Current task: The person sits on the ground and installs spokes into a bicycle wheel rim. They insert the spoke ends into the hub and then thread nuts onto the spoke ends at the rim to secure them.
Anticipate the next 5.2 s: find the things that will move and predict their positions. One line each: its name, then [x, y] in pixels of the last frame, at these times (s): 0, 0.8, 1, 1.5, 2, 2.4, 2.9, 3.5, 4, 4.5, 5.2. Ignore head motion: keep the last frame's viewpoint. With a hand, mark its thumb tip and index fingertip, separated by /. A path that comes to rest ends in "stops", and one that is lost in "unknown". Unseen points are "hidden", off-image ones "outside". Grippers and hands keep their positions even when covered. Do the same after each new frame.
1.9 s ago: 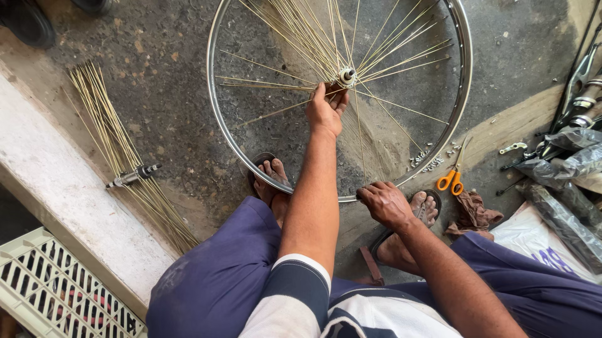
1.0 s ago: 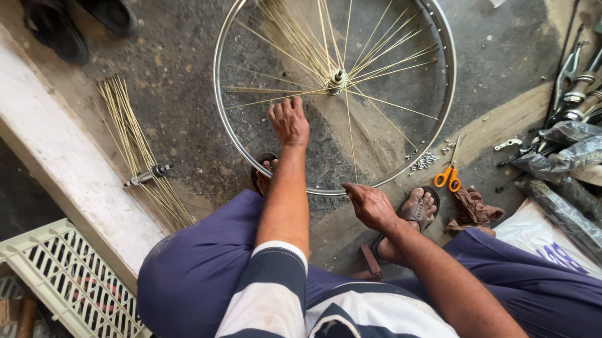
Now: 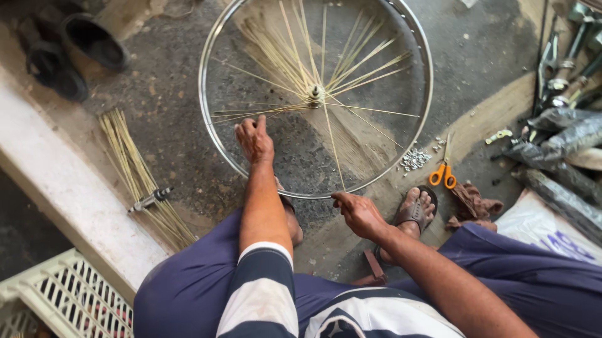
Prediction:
bicycle wheel with silver rim, hub and spokes: [316, 92] [308, 84] [313, 94] [326, 90] [316, 82] [303, 79] [297, 87] stops
brass-coloured spoke: [262, 114] [249, 108] [259, 109] [290, 116] [329, 132] [327, 126] [331, 117] [336, 114] stops
small handful of silver spoke nuts: hidden hidden hidden hidden hidden hidden [408, 146] [406, 155] [385, 158] stops
left hand: [260, 129]/[262, 117] [249, 114]/[252, 111] [249, 110]/[251, 107] [282, 131]/[279, 129] [347, 148]/[345, 150] [356, 166]/[348, 165] [368, 154]/[365, 153] [374, 141]/[374, 145] [378, 144]/[376, 149] stops
right hand: [342, 205]/[334, 195] [332, 207]/[325, 192] [341, 207]/[329, 190] [340, 194]/[334, 183] [334, 217]/[329, 201] [406, 163]/[412, 148] [403, 151]/[401, 145] [410, 149]/[404, 146] [390, 157]/[390, 153] [383, 158]/[384, 155] [382, 161]/[384, 155]

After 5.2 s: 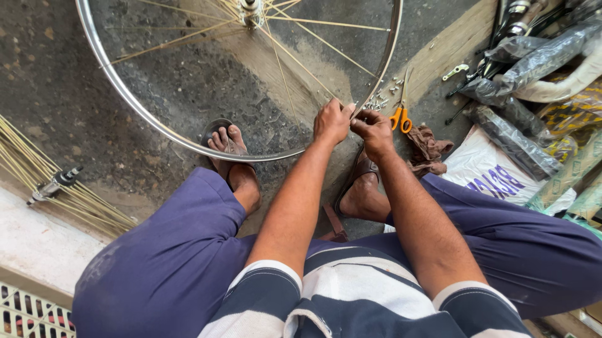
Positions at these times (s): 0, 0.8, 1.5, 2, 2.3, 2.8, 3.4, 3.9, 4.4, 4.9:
bicycle wheel with silver rim, hub and spokes: [245, 23] [257, 7] outside outside [259, 7] [259, 7] [269, 14] [263, 23] stops
brass-coloured spoke: [303, 68] [312, 68] [313, 61] [315, 63] [316, 66] [315, 70] [324, 79] [328, 53] stops
brass-coloured spoke: hidden [299, 75] [299, 75] [299, 75] [299, 75] [299, 75] [306, 74] [310, 67] [315, 58] [317, 63]
small handful of silver spoke nuts: [355, 120] [362, 138] [367, 125] [373, 127] [372, 124] [363, 128] [362, 128] [378, 121] [364, 133] [359, 131]
left hand: [351, 106]/[343, 109] [355, 102]/[344, 106] [353, 98]/[347, 98] [358, 98]/[352, 99] [358, 101]/[353, 101] [360, 106]/[355, 107] [329, 111]/[313, 100] [337, 118]/[331, 115] [349, 116]/[345, 113] [354, 113]/[345, 117]
right hand: [352, 121]/[354, 115] [372, 137]/[366, 130] [368, 123]/[365, 120] [373, 122]/[371, 120] [372, 121]/[370, 120] [365, 123]/[363, 123] [364, 120]/[363, 116] [378, 114]/[374, 115] [364, 131]/[364, 126] [357, 129]/[358, 123]

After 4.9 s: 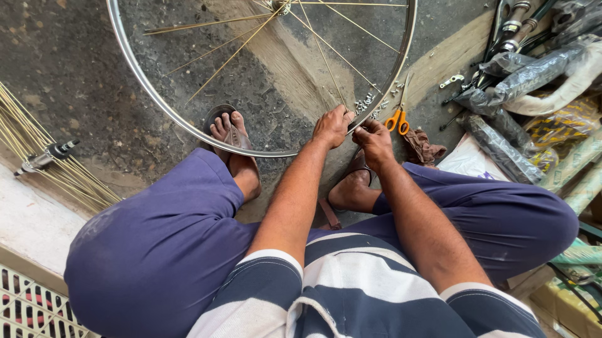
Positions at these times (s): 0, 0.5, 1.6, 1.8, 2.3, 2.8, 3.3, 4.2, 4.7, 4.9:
bicycle wheel with silver rim, hub and spokes: [270, 19] [272, 19] [272, 0] outside [270, 4] [273, 7] [270, 8] outside [272, 2] [275, 4]
left hand: [353, 112]/[344, 116] [356, 111]/[347, 117] [356, 119]/[350, 117] [355, 118]/[348, 114] [357, 119]/[349, 118] [359, 113]/[350, 116] [360, 117]/[349, 119] [361, 108]/[347, 112] [283, 30]/[270, 40] outside
right hand: [355, 128]/[356, 123] [356, 127]/[356, 125] [358, 128]/[357, 124] [365, 126]/[362, 121] [372, 121]/[374, 117] [361, 124]/[361, 120] [360, 126]/[359, 121] [357, 125]/[356, 124] [353, 132]/[351, 128] [354, 133]/[353, 130]

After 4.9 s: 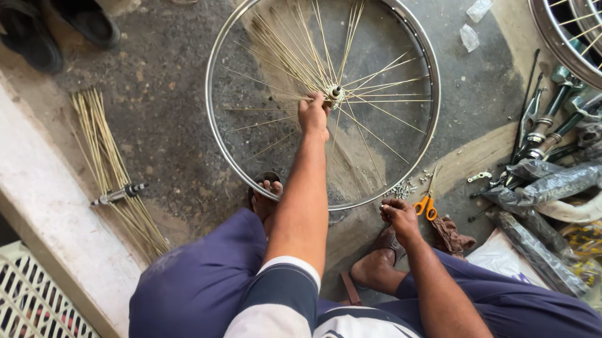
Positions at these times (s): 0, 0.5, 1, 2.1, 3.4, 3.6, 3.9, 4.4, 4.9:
bicycle wheel with silver rim, hub and spokes: [325, 96] [308, 95] [295, 80] [312, 95] [309, 96] [305, 97] [306, 103] [302, 112] [306, 113]
brass-coloured spoke: hidden hidden [274, 112] [335, 149] [318, 141] [327, 137] stops
small handful of silver spoke nuts: hidden hidden hidden hidden [395, 205] [391, 210] [375, 209] [352, 199] hidden
left hand: [320, 90]/[320, 92] [294, 93]/[297, 98] [262, 129]/[258, 130] [336, 141]/[318, 116] [338, 178]/[325, 171] [353, 175]/[343, 174] [353, 179]/[344, 176] stops
right hand: [385, 205]/[383, 201] [388, 205]/[387, 201] [379, 198]/[377, 197] [392, 204]/[389, 201] [396, 197]/[394, 194] [390, 202]/[390, 199] [378, 209]/[377, 205] [352, 200]/[363, 199] [352, 197]/[364, 199]

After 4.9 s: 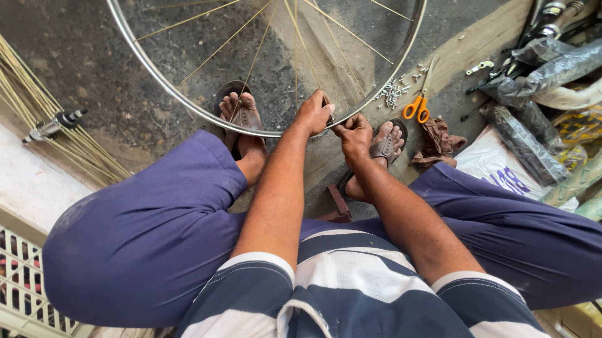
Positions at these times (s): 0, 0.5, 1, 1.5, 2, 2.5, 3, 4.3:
bicycle wheel with silver rim, hub and spokes: [271, 14] outside outside outside outside outside outside outside
brass-coloured spoke: [304, 47] [307, 52] [308, 51] [309, 56] [310, 52] [310, 49] [311, 50] [311, 57]
small handful of silver spoke nuts: hidden hidden hidden [350, 137] [356, 128] [353, 129] [358, 124] [359, 124]
left hand: [333, 106]/[326, 103] [337, 115]/[331, 111] [339, 115]/[328, 112] [340, 117]/[330, 114] [340, 114]/[330, 107] [341, 109]/[332, 106] [341, 113]/[326, 108] [299, 119]/[294, 115]
right hand: [333, 124]/[347, 125] [336, 124]/[338, 123] [341, 132]/[339, 126] [353, 130]/[353, 128] [356, 124]/[353, 123] [357, 126]/[355, 121] stops

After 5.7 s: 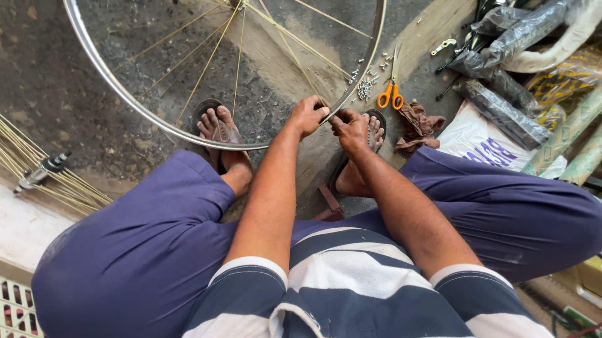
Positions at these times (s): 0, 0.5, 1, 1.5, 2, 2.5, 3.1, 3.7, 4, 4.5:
bicycle wheel with silver rim, hub and spokes: [228, 17] [232, 9] [231, 9] [230, 11] [232, 16] [235, 11] [234, 4] [236, 0] outside outside
brass-coloured spoke: [293, 54] [292, 55] [289, 50] [288, 52] [291, 53] [290, 53] [292, 64] [295, 69] [291, 69] [286, 66]
left hand: [328, 108]/[325, 107] [330, 109]/[319, 109] [329, 109]/[316, 110] [328, 110]/[316, 110] [326, 108]/[317, 107] [328, 115]/[322, 113] [324, 118]/[318, 113] [235, 47]/[217, 21] [217, 49]/[216, 50] [301, 26]/[284, 5]

